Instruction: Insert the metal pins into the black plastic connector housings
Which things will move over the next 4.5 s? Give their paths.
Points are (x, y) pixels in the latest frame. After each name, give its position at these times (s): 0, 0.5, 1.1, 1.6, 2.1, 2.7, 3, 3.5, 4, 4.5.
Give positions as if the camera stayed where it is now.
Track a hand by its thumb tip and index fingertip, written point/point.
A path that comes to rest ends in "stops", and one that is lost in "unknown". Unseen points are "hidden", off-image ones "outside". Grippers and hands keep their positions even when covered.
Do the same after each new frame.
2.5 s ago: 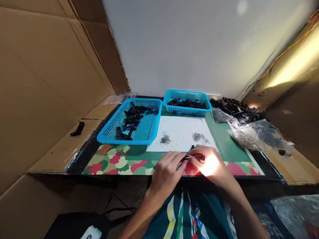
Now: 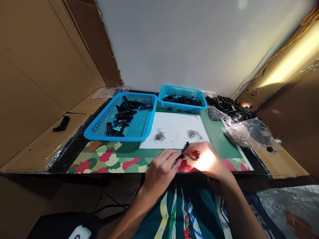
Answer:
left hand: (180, 157)/(183, 155) (180, 158)/(184, 156) (178, 156)/(181, 154) (178, 156)/(181, 153) (178, 157)/(181, 154) (178, 158)/(182, 156) (176, 157)/(180, 154) (175, 158)/(180, 153) (175, 161)/(183, 155) (175, 163)/(183, 157)
right hand: (190, 159)/(186, 161) (188, 159)/(189, 162) (188, 155)/(181, 156) (188, 156)/(181, 156) (187, 156)/(182, 158) (187, 155)/(182, 159) (185, 155)/(179, 157) (188, 158)/(180, 158) (187, 157)/(181, 161) (184, 159)/(181, 163)

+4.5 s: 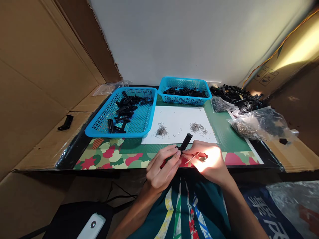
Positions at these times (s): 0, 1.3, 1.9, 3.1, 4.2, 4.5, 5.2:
black plastic connector housing: (184, 144) (181, 149) (180, 150) (181, 147) (182, 147) (181, 148) (179, 151)
thin metal pick with red handle: (195, 156) (192, 136) (190, 138) (189, 149) (192, 149) (194, 138) (190, 136)
left hand: (177, 158)/(184, 152) (179, 151)/(182, 149) stops
right hand: (186, 154)/(183, 159) (183, 139)/(184, 142) (182, 142)/(182, 148) (189, 151)/(184, 153) (187, 150)/(181, 153) (191, 140)/(183, 139) (180, 140)/(184, 142)

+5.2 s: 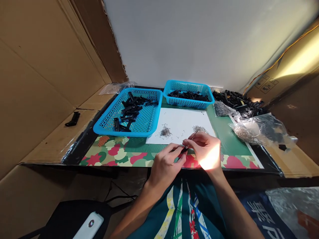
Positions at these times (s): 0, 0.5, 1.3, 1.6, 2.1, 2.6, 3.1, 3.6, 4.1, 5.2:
black plastic connector housing: (183, 151) (184, 150) (185, 148) (184, 148) (184, 147) (185, 148) (186, 146) (184, 149) (184, 150) (186, 139)
thin metal pick with red handle: (194, 137) (195, 141) (193, 146) (193, 147) (193, 148) (195, 148) (199, 137) (195, 136) (192, 137) (217, 139)
left hand: (184, 152)/(187, 149) (182, 152)/(186, 149) (183, 150)/(187, 148) (183, 151)/(187, 148) (183, 151)/(187, 147) (183, 152)/(187, 149) (183, 151)/(187, 148) (184, 151)/(187, 149) (184, 152)/(188, 149) (180, 145)/(181, 141)
right hand: (185, 141)/(189, 142) (184, 141)/(187, 145) (189, 146)/(187, 151) (189, 148)/(186, 151) (189, 150)/(190, 153) (191, 151)/(189, 155) (198, 139)/(190, 140) (188, 139)/(190, 142) (186, 140)/(188, 149) (211, 140)/(211, 143)

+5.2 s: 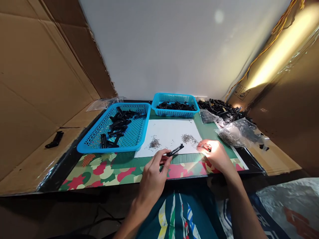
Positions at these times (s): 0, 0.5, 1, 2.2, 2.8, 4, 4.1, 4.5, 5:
black plastic connector housing: (175, 151) (177, 149) (174, 116) hidden hidden hidden hidden hidden hidden
black plastic connector housing: hidden hidden hidden (140, 127) (174, 154) (173, 158) (174, 158) (181, 153) (183, 157)
thin metal pick with red handle: (205, 147) (193, 144) hidden (202, 148) (196, 151) (202, 157) (203, 156) (205, 152) (195, 149)
left hand: (170, 157)/(171, 153) (170, 159)/(174, 156) (157, 131)/(159, 120) (138, 121)/(136, 122) (188, 151)/(185, 156) (184, 156)/(186, 156) (183, 159)/(186, 147) (182, 158)/(181, 147) (183, 158)/(185, 161)
right hand: (199, 148)/(200, 152) (185, 142)/(184, 147) (179, 112)/(178, 115) (199, 151)/(201, 154) (187, 150)/(189, 156) (188, 157)/(189, 162) (189, 155)/(190, 160) (195, 150)/(197, 158) (192, 153)/(193, 157)

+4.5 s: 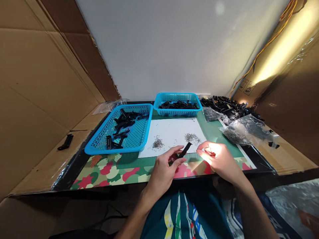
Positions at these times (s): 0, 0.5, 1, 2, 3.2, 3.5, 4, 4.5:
thin metal pick with red handle: (208, 151) (198, 148) (197, 148) (197, 147) (196, 149) (198, 151) (194, 154) (194, 155)
left hand: (185, 157)/(184, 146) (186, 158)/(188, 160) (185, 154)/(188, 162) (180, 152)/(183, 162) (181, 156)/(185, 162) (181, 155)/(186, 162) (181, 157)/(184, 165) (181, 158)/(185, 163)
right hand: (198, 149)/(200, 157) (195, 152)/(197, 156) (192, 151)/(195, 155) (190, 150)/(194, 155) (195, 152)/(200, 158) (195, 153)/(196, 159) stops

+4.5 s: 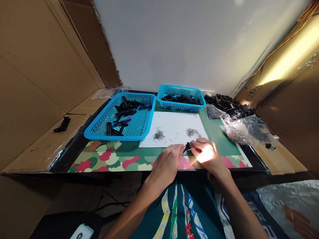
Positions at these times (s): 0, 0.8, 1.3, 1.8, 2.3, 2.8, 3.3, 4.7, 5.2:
black plastic connector housing: (186, 147) (186, 146) (188, 147) (175, 138) (164, 132) (168, 133) (168, 134) (186, 144) (204, 146)
thin metal pick with red handle: (193, 149) (201, 140) (199, 136) (191, 128) (181, 130) (183, 139) (185, 154) hidden (218, 172)
left hand: (181, 150)/(185, 156) (182, 150)/(186, 154) (182, 150)/(185, 157) (174, 141)/(173, 133) (172, 139)/(174, 144) (172, 139)/(173, 146) (174, 139)/(174, 146) (185, 152)/(184, 134) (201, 154)/(205, 140)
right hand: (193, 146)/(196, 154) (196, 136)/(196, 142) (192, 138)/(192, 145) (190, 128)/(185, 131) (178, 133)/(178, 136) (173, 140)/(173, 144) (177, 146)/(172, 145) unknown

